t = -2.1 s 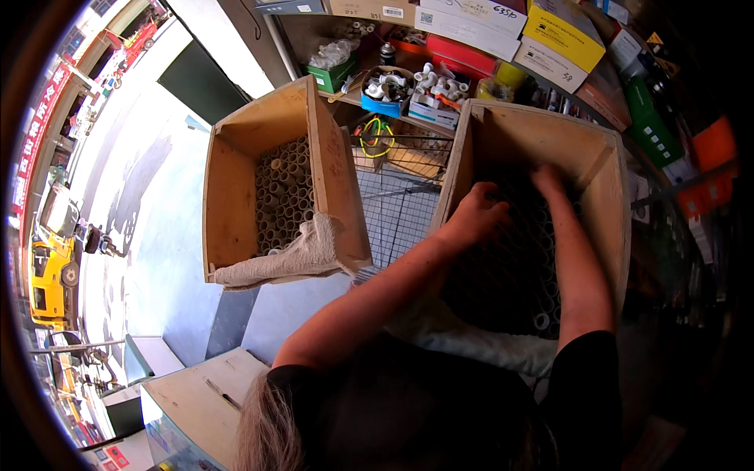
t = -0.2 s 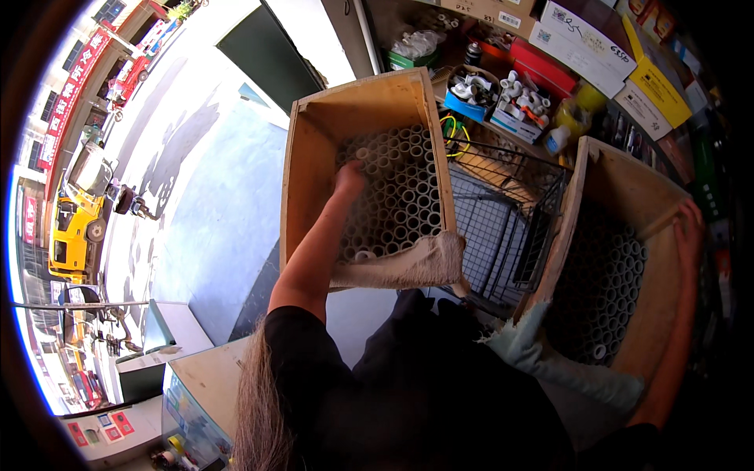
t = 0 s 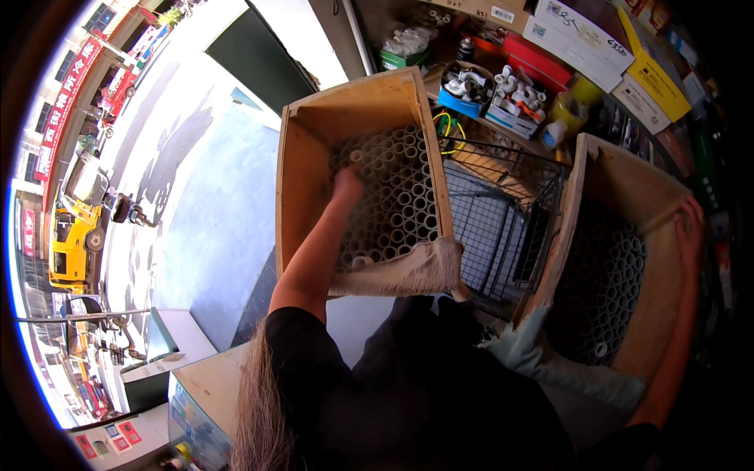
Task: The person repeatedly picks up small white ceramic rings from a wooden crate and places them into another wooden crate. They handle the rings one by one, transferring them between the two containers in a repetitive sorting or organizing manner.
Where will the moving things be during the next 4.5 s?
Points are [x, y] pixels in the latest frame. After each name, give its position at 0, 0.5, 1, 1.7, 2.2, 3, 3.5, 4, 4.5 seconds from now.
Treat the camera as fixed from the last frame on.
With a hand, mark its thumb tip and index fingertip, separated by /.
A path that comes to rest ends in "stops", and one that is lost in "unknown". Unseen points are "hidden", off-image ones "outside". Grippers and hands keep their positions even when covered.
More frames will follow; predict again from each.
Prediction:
small white ceramic ring: hidden hidden [357, 145] [630, 230] [613, 231] [624, 214] [612, 209] hidden hidden
small white ceramic ring: hidden hidden [356, 162] [621, 254] [609, 250] [606, 262] [599, 283] [600, 281] [600, 255]
left hand: [355, 180]/[360, 166] [361, 181]/[364, 177] [354, 148]/[354, 148] [622, 227]/[621, 228] [610, 230]/[610, 232] [609, 247]/[607, 243] [605, 275]/[605, 268] [608, 265]/[606, 263] [603, 250]/[600, 239]
right hand: [683, 216]/[685, 203] [683, 214]/[684, 202] [677, 215]/[681, 202] [673, 218]/[678, 203] [641, 225]/[640, 206] [629, 221]/[630, 206] [616, 213]/[619, 206] [606, 207]/[607, 207] [605, 202]/[610, 202]

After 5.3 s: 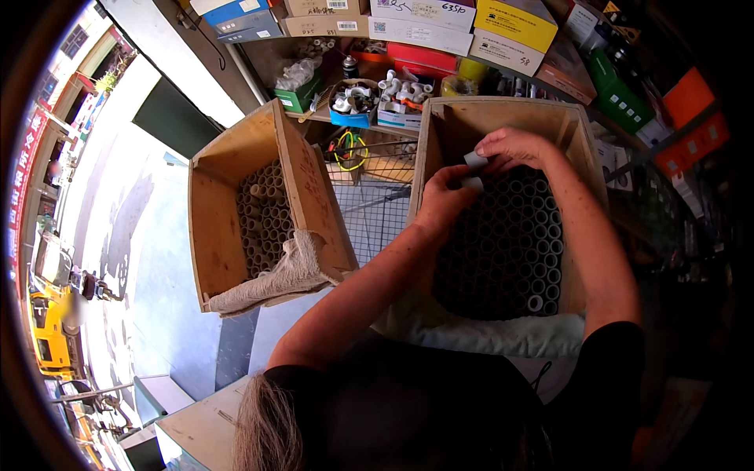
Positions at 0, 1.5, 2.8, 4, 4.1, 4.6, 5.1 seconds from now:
left hand: [478, 190]/[468, 169] [477, 183]/[465, 162] [484, 189]/[472, 164] [445, 178]/[454, 164] [359, 144]/[374, 132] [253, 178]/[254, 172] [270, 188]/[272, 180]
right hand: [483, 153]/[479, 155] [477, 167]/[475, 173] [536, 166]/[534, 165] [551, 100]/[554, 97] [553, 102]/[556, 99] [553, 104]/[556, 100] [556, 107]/[558, 102]

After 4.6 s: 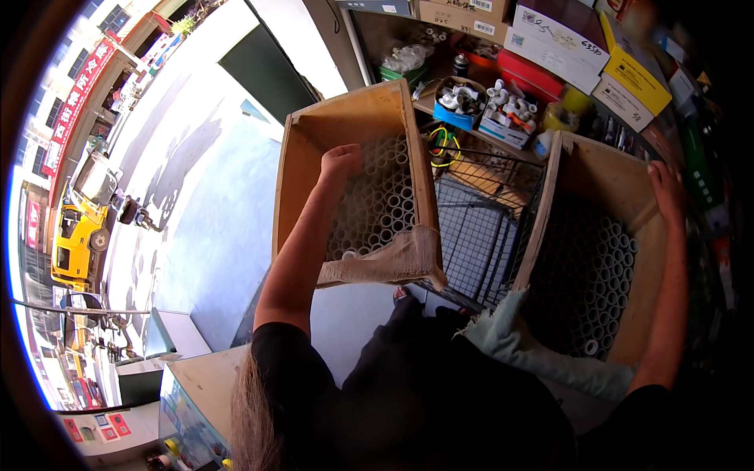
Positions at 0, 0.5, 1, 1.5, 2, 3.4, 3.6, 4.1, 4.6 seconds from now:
small white ceramic ring: hidden hidden hidden hidden [376, 157] [583, 182] stops
small white ceramic ring: hidden hidden hidden hidden [372, 167] [588, 197] [586, 193] [586, 190] [585, 196]
small white ceramic ring: hidden hidden hidden hidden hidden [594, 215] [592, 209] [595, 205] [620, 211]
left hand: [358, 152]/[360, 146] [366, 165]/[370, 158] [370, 168]/[378, 161] [372, 171]/[381, 163] [364, 160]/[368, 152] [582, 200]/[584, 186] [581, 195]/[581, 184] [583, 191]/[580, 180] [582, 196]/[580, 188]
right hand: [654, 169]/[656, 165] [656, 174]/[658, 169] [658, 175]/[659, 169] [658, 176]/[660, 170] [658, 173]/[659, 169] [649, 160]/[655, 153] [612, 186]/[612, 177] [603, 203]/[599, 200] [625, 211]/[627, 200]

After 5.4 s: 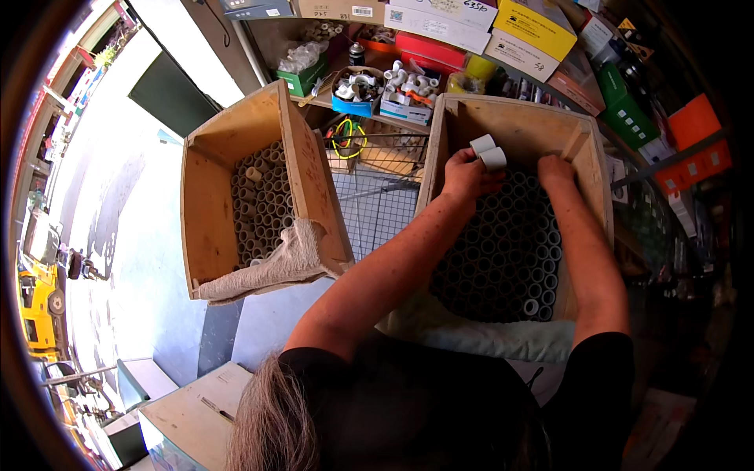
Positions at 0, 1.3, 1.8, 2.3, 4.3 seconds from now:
small white ceramic ring: [482, 145] [476, 142] [474, 146] [481, 149] [511, 157]
small white ceramic ring: hidden [502, 150] [518, 157] hidden hidden
right hand: [549, 173]/[547, 171] [502, 145]/[499, 146] [524, 157]/[531, 151] [534, 163]/[541, 158] [518, 156]/[523, 156]

